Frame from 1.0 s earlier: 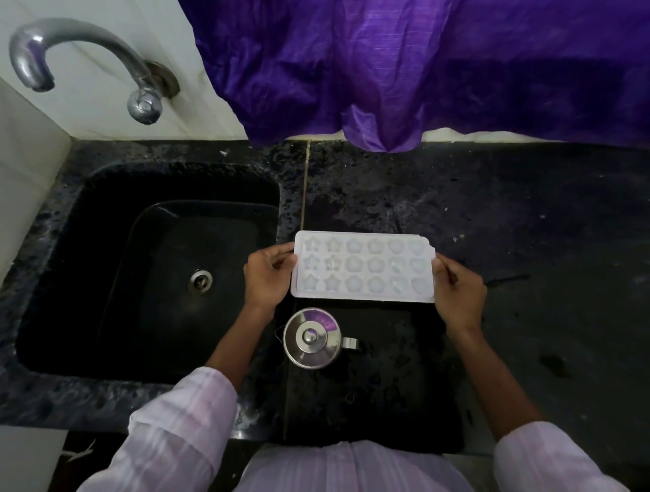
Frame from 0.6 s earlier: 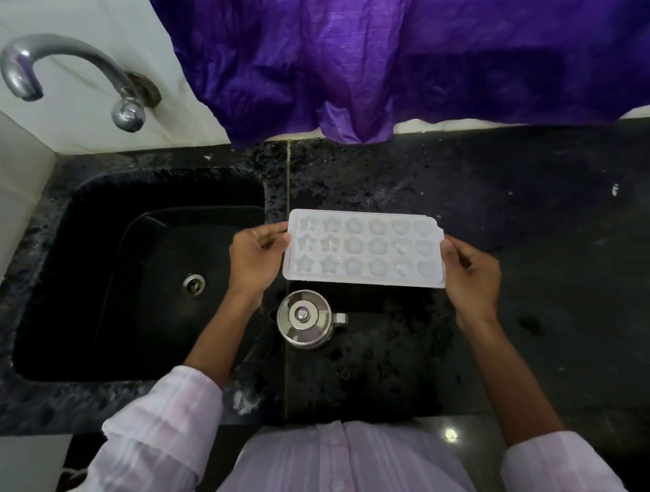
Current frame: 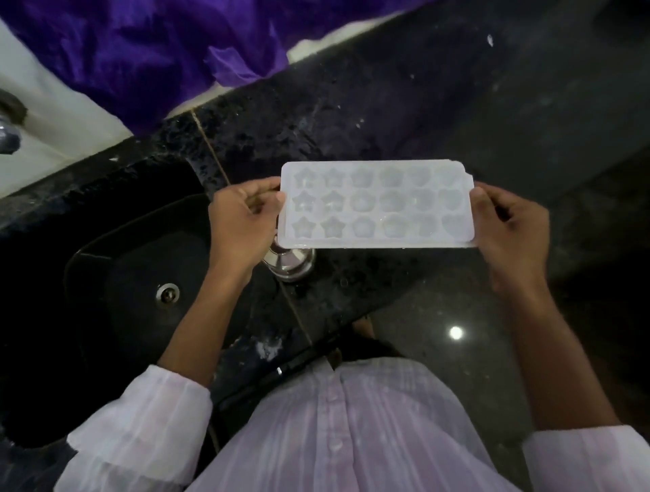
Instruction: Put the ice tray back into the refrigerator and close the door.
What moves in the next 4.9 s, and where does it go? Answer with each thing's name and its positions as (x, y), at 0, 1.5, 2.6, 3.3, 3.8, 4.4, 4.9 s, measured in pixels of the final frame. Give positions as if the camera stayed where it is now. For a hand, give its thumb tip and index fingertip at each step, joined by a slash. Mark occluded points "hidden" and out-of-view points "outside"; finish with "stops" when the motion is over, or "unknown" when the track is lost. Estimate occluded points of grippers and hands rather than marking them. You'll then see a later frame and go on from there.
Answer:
white plastic ice tray: (377, 204) outside hidden hidden hidden hidden hidden
left hand: (277, 193)/(278, 178) outside unknown
right hand: (477, 190)/(469, 181) outside unknown

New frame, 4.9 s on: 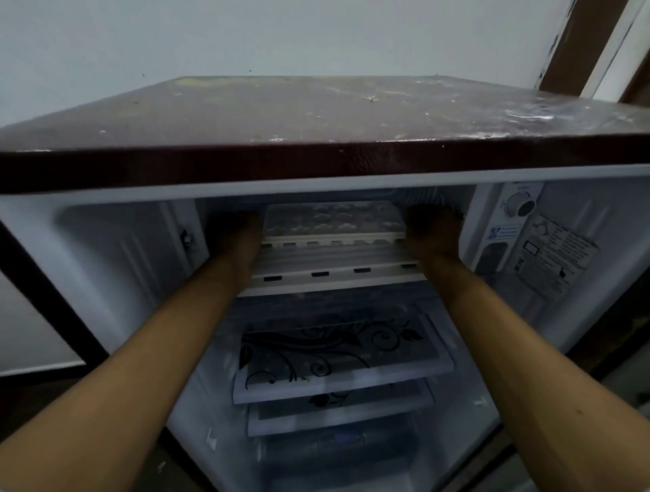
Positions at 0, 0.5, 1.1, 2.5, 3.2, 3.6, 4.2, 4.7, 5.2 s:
maroon refrigerator door: (622, 391) (622, 391) (622, 391) (580, 440) (489, 416) (423, 416) (402, 378) (409, 341) (399, 324)
left hand: (257, 215)/(267, 222) (348, 381)/(341, 327) unknown
right hand: (422, 218)/(410, 230) (429, 343)/(436, 304) unknown

